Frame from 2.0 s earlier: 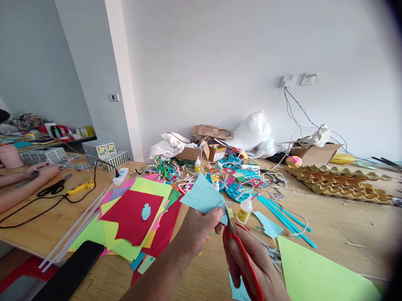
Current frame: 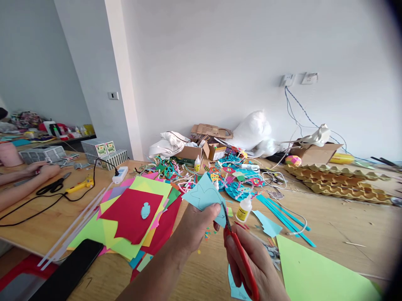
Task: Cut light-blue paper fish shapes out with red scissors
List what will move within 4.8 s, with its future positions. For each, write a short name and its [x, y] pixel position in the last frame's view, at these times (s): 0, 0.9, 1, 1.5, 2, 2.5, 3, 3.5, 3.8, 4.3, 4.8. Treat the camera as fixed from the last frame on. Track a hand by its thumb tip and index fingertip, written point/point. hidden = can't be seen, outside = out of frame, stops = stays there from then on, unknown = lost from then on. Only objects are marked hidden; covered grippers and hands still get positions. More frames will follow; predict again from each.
light-blue paper with fish outline: [205, 196] [207, 198] [207, 198] [206, 197] [205, 197] [206, 199] [207, 198] [208, 199] [208, 200] [211, 203] [210, 202]
left hand: [219, 205]/[216, 218] [222, 209]/[218, 221] [222, 208]/[218, 221] [221, 208]/[218, 220] [218, 202]/[209, 214] [219, 206]/[211, 214] [217, 203]/[207, 212] [218, 205]/[210, 214] [218, 204]/[209, 213] [224, 209]/[212, 216] [220, 209]/[212, 216]
right hand: [220, 235]/[226, 256] [227, 233]/[227, 257] [227, 232]/[226, 256] [222, 234]/[227, 255] [222, 230]/[226, 256] [224, 231]/[228, 254] [224, 231]/[227, 255] [223, 231]/[227, 256] [222, 231]/[228, 257] [225, 230]/[228, 254] [226, 231]/[228, 254]

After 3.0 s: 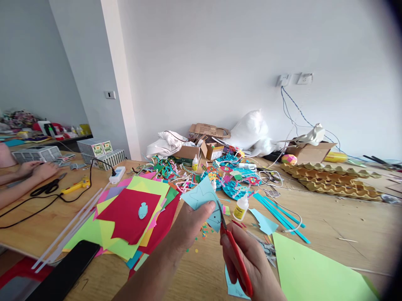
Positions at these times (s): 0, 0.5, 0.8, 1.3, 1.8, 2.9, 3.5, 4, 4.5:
left hand: [213, 202]/[204, 211] [215, 203]/[206, 213] [215, 203]/[206, 212] [221, 207]/[209, 215] [217, 207]/[209, 214] [217, 205]/[207, 212] [214, 205]/[206, 211] [218, 208]/[208, 213] [215, 208]/[208, 212]

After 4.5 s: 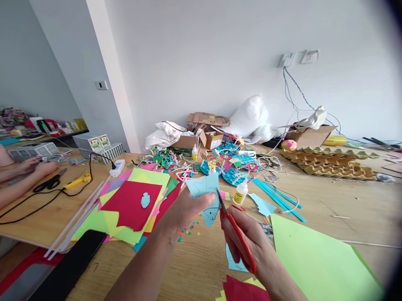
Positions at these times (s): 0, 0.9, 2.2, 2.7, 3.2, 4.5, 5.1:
left hand: [215, 193]/[208, 198] [216, 194]/[209, 199] [211, 199]/[206, 201] [207, 203]/[203, 202] [210, 191]/[206, 196] [208, 198]/[209, 200] [208, 191]/[210, 195]

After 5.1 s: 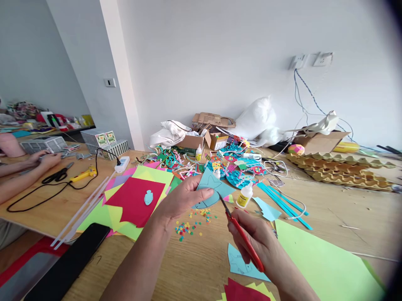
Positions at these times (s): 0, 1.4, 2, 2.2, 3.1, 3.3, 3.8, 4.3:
light-blue paper with fish outline: [212, 187] [210, 190] [208, 193] [208, 192] [209, 194] [208, 194] [209, 196] [220, 196]
left hand: [215, 191]/[216, 196] [211, 194]/[213, 197] [210, 196]/[210, 201] [210, 197]/[210, 201] [211, 198]/[212, 204] [211, 199]/[211, 203] [210, 190]/[208, 195] [220, 190]/[219, 190]
right hand: [223, 219]/[235, 237] [222, 222]/[235, 241] [220, 224]/[236, 243] [219, 224]/[235, 242] [219, 223]/[234, 241] [220, 224]/[236, 242] [219, 222]/[231, 240] [225, 214]/[221, 232]

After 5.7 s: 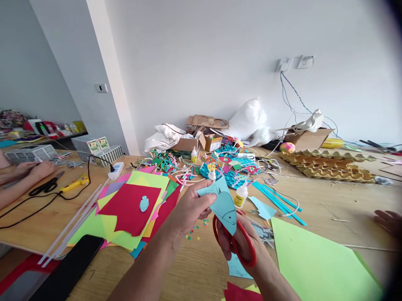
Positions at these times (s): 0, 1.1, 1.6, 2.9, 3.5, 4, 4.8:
right hand: [221, 215]/[223, 236] [224, 214]/[230, 249] [219, 218]/[228, 250] [224, 216]/[227, 240] [223, 215]/[224, 238] [219, 216]/[218, 236] [221, 217]/[215, 239]

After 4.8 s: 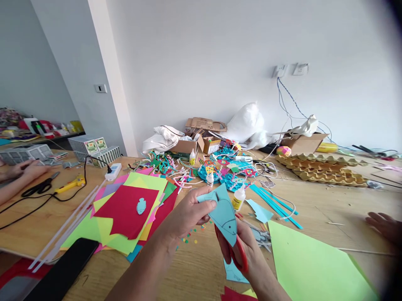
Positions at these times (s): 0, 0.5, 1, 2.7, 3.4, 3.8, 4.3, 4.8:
red-handled scissors: [233, 245] [235, 248] [235, 250] [192, 259] [274, 209] [261, 210] [247, 201] [237, 207]
light-blue paper with fish outline: [222, 212] [222, 216] [221, 218] [177, 224] [203, 228] [205, 223] [213, 202] [207, 198]
left hand: [221, 202]/[214, 206] [221, 205]/[215, 208] [219, 208]/[216, 209] [173, 218]/[171, 208] [205, 221]/[198, 223] [212, 219]/[209, 219] [203, 198]/[205, 196] [212, 203]/[205, 212]
right hand: [218, 220]/[212, 242] [222, 218]/[223, 249] [221, 221]/[209, 232] [197, 262]/[191, 258] [268, 204]/[270, 204] [243, 213]/[249, 212] [226, 202]/[236, 201] [217, 207]/[226, 207]

